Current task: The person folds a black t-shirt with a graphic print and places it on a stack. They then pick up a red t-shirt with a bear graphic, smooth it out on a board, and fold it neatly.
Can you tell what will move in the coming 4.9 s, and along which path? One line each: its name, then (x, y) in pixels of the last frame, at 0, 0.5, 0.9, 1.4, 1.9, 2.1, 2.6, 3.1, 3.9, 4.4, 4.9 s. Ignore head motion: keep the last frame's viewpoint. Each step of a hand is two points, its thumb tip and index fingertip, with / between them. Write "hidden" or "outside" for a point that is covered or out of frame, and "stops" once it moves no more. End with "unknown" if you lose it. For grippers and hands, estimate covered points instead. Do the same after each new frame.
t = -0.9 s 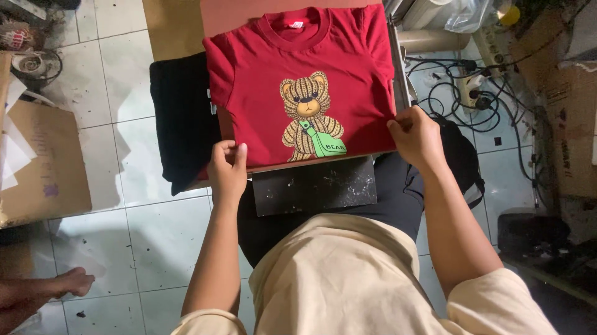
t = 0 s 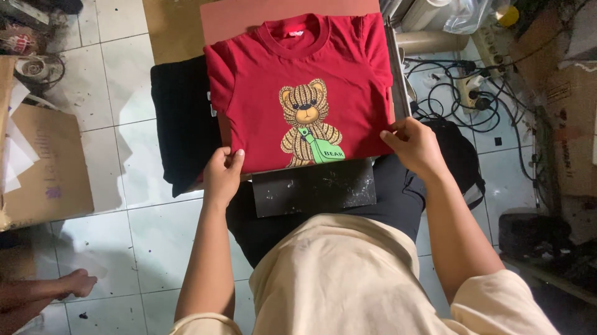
red t-shirt with bear graphic: (302, 97) (301, 100) (303, 100) (303, 98) (308, 137) (308, 137) (310, 137) (313, 148) stops
left hand: (243, 151)/(235, 151) (263, 134)/(260, 123) (298, 149)/(288, 122) (270, 156)/(267, 150) (284, 180)/(285, 173) (293, 127)/(288, 116) (296, 121)/(283, 97) (314, 134)/(311, 128) (310, 133)/(311, 130) (307, 137)/(308, 123) (306, 139)/(308, 127)
right hand: (386, 135)/(393, 131) (358, 122)/(359, 112) (324, 123)/(330, 92) (349, 143)/(349, 139) (355, 173)/(357, 176) (316, 115)/(317, 110) (316, 113)/(312, 103) (321, 130)/(324, 117) (321, 135)/(317, 118) (317, 139)/(318, 122) (314, 140)/(315, 131)

